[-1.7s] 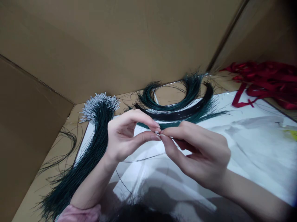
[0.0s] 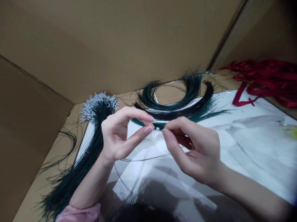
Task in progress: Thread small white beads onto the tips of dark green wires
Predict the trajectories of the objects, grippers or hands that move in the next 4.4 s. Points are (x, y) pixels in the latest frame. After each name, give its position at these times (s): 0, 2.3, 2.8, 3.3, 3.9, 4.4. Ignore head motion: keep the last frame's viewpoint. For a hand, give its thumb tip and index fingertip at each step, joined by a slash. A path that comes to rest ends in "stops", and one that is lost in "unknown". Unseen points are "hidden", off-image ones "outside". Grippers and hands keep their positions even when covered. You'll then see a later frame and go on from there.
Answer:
thin dark green wire: (162, 130) (171, 124) (168, 124) (163, 129) stops
right hand: (167, 133)/(168, 140) (176, 123)/(177, 134) (173, 126)/(175, 135) (168, 131)/(167, 137) stops

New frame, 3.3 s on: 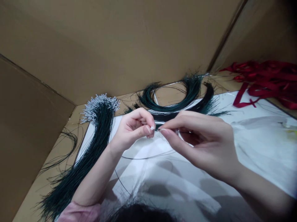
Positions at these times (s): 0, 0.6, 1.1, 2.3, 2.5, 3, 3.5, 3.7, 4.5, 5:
left hand: (151, 128)/(151, 127) (153, 129)/(152, 127) (153, 128)/(153, 126) (155, 128)/(156, 125) (156, 128)/(156, 125) (156, 128)/(156, 125) (155, 128)/(156, 125) (157, 128)/(156, 125) (157, 128)/(158, 126) (156, 128)/(158, 126)

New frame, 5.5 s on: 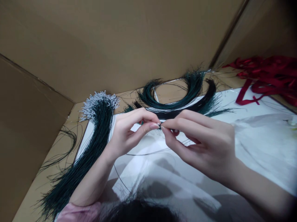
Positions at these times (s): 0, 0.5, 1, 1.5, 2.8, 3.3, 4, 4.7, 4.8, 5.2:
left hand: (156, 127)/(160, 125) (158, 128)/(158, 125) (157, 128)/(159, 126) (158, 128)/(161, 127) (160, 133)/(161, 127) (161, 129)/(161, 127) (161, 130)/(162, 127) (160, 131)/(159, 126) (161, 131)/(159, 127) (158, 129)/(157, 125)
right hand: (169, 128)/(167, 136) (168, 127)/(169, 133) (169, 129)/(168, 136) (169, 129)/(167, 135) (167, 129)/(168, 135) (168, 129)/(166, 134) (168, 130)/(165, 135) (171, 130)/(172, 137) (170, 129)/(171, 137) (170, 126)/(172, 134)

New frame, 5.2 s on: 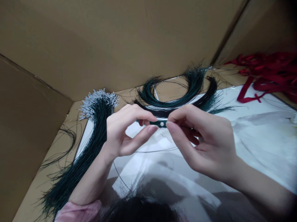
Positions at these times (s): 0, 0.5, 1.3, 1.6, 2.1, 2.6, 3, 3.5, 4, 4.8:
thin dark green wire: (166, 123) (161, 123) (166, 125) (172, 116) (171, 119) (169, 119) (166, 122) (164, 125) (162, 126) (161, 127)
small white bead: hidden hidden hidden hidden hidden hidden (151, 121) (152, 127) (153, 128) (155, 126)
right hand: (170, 125)/(173, 132) (166, 126)/(166, 129) (170, 129)/(166, 130) (174, 119)/(177, 127) (172, 118)/(175, 129) (171, 120)/(174, 129) (168, 124)/(171, 132) (166, 128)/(172, 136) stops

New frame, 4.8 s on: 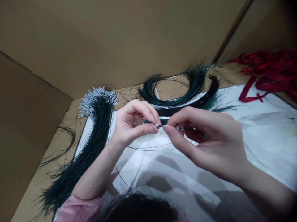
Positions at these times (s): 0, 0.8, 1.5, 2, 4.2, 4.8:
thin dark green wire: (163, 126) (163, 125) (163, 126) (165, 124) (170, 117) (169, 117)
left hand: (160, 130)/(152, 122) (163, 133)/(156, 122) (163, 134)/(159, 123) (162, 133)/(161, 123) unknown
right hand: (166, 128)/(173, 136) (169, 127)/(169, 136) (170, 128)/(167, 136) (169, 129)/(170, 135) (172, 119)/(178, 126) (172, 121)/(173, 127)

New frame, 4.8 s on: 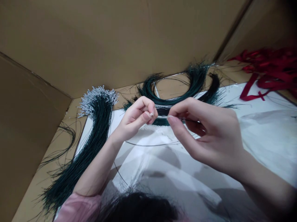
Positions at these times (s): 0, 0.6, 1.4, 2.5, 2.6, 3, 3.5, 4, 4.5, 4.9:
small white bead: (152, 114) (157, 118) (158, 118) (159, 118) (159, 118) (159, 117) (159, 118) (160, 117) (161, 118) (162, 116)
left hand: (152, 113)/(151, 115) (156, 117)/(158, 119) (159, 118)/(158, 118) (157, 118)/(160, 117) (157, 118)/(159, 117) (157, 117)/(159, 116) (157, 119)/(159, 116) (158, 119)/(160, 116) (160, 121)/(160, 116) (159, 118)/(161, 115)
right hand: (172, 120)/(173, 126) (166, 121)/(166, 126) (167, 121)/(168, 128) (168, 121)/(167, 128) (168, 121)/(167, 128) (169, 121)/(167, 128) (169, 121)/(167, 128) (169, 121)/(168, 128) (172, 122)/(173, 127) (174, 121)/(173, 129)

